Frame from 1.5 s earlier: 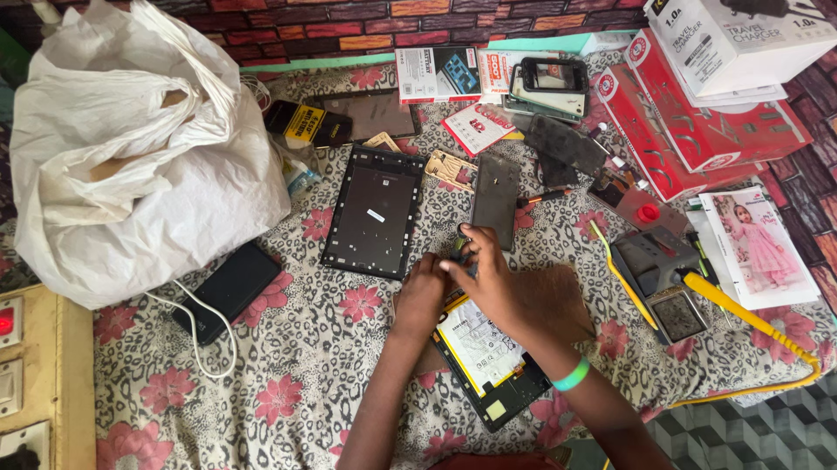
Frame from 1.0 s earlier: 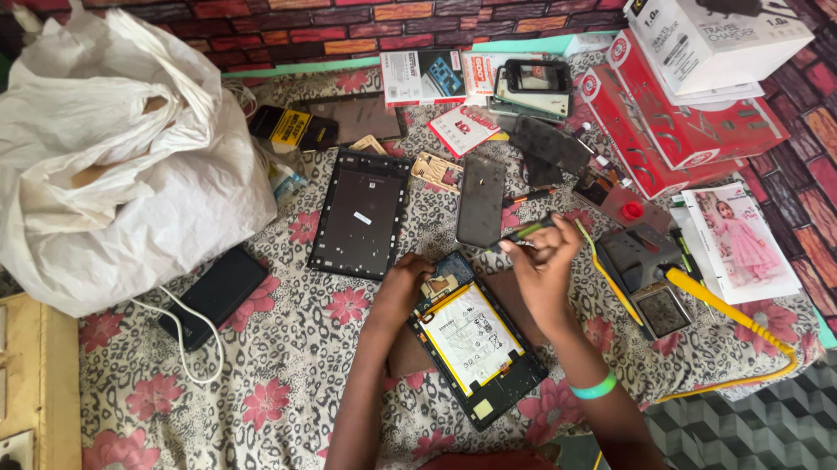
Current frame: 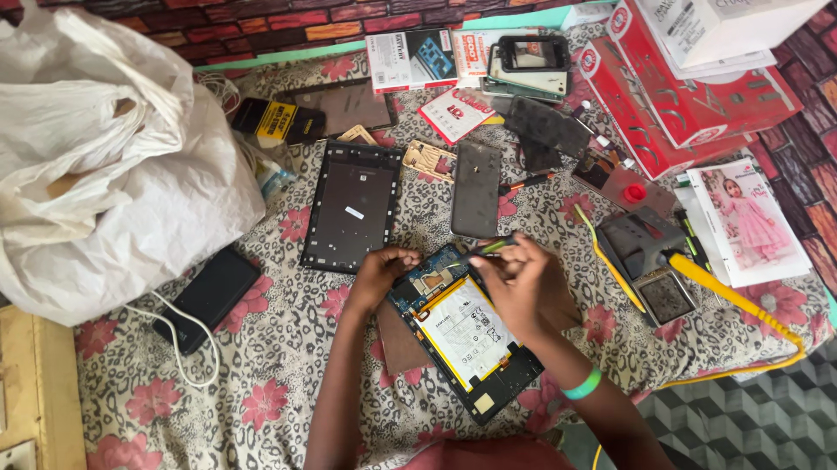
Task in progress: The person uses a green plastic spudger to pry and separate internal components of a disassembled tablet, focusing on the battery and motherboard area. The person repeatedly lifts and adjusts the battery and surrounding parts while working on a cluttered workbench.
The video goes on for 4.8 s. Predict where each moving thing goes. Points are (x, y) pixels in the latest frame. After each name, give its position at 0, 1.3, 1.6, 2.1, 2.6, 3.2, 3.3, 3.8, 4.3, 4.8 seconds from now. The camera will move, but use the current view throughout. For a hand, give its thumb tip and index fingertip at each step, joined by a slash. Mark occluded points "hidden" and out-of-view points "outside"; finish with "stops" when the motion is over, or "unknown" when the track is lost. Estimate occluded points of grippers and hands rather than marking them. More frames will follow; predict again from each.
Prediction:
green and black screwdriver: (489, 248) (507, 273) (511, 269) (488, 247) (397, 200) (399, 216) (400, 211) (497, 273) (494, 260) (491, 247)
opened tablet with exposed battery: (463, 333) (461, 334) (464, 335) (460, 343) (463, 349) (459, 350) (459, 350) (459, 350) (472, 342) (468, 348)
left hand: (409, 263)/(418, 255) (401, 261)/(408, 247) (400, 268)/(409, 252) (416, 284)/(418, 275) (401, 282)/(400, 274) (358, 253)/(352, 243) (360, 252)/(357, 244) (356, 241)/(345, 233) (433, 339)/(393, 311) (463, 391)/(394, 336)
right hand: (477, 263)/(514, 238) (509, 278)/(553, 260) (513, 275)/(555, 255) (493, 248)/(528, 222) (393, 202)/(419, 170) (401, 215)/(429, 182) (399, 216)/(429, 183) (499, 280)/(543, 255) (557, 264)/(544, 250) (429, 309)/(410, 272)

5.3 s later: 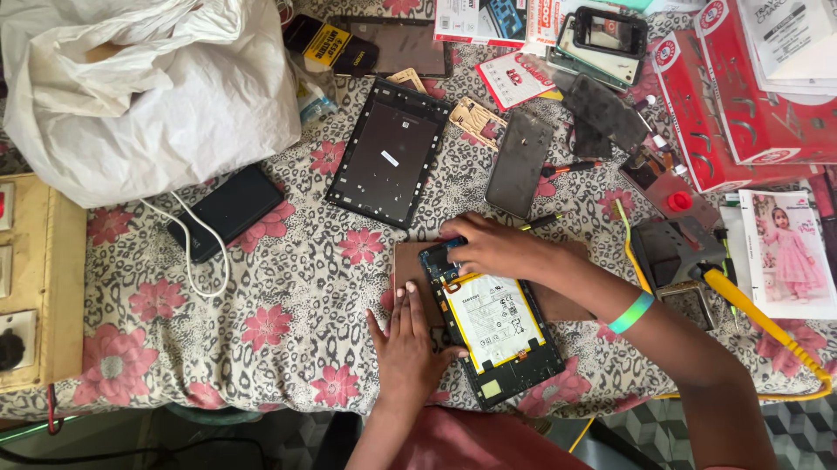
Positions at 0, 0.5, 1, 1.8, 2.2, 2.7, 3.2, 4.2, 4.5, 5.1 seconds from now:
green and black screwdriver: (535, 225) (530, 233) (526, 239) (542, 210) (495, 221) (486, 236) (487, 238) (475, 230) stops
left hand: (466, 355)/(407, 287) (461, 341)/(412, 282) (439, 314)/(409, 277) (437, 312)/(436, 278) (447, 294)/(426, 265) stops
right hand: (467, 271)/(454, 257) (555, 217)/(535, 198) (557, 244)/(544, 233) (555, 249)/(537, 181) (480, 257)/(513, 188) (470, 250)/(515, 225) (470, 249)/(516, 229) (473, 245)/(494, 220) (463, 243)/(486, 230) (476, 247)/(493, 222)

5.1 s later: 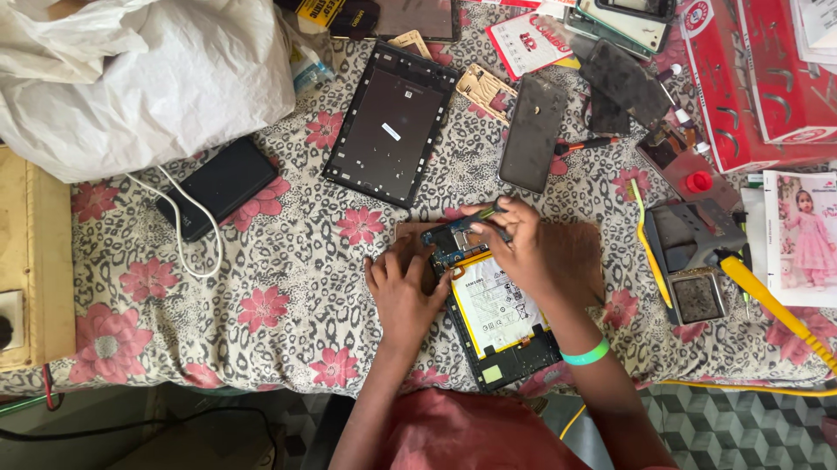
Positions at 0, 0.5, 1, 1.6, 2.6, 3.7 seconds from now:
left hand: (448, 274)/(425, 249) (448, 276)/(426, 247) (448, 277)/(424, 252) (444, 277)/(420, 248) (443, 242)/(455, 226) (444, 236)/(453, 224)
right hand: (478, 229)/(497, 204) (481, 221)/(505, 196) (467, 221)/(488, 198) (461, 238)/(484, 215) (453, 238)/(472, 212) (468, 237)/(488, 211)

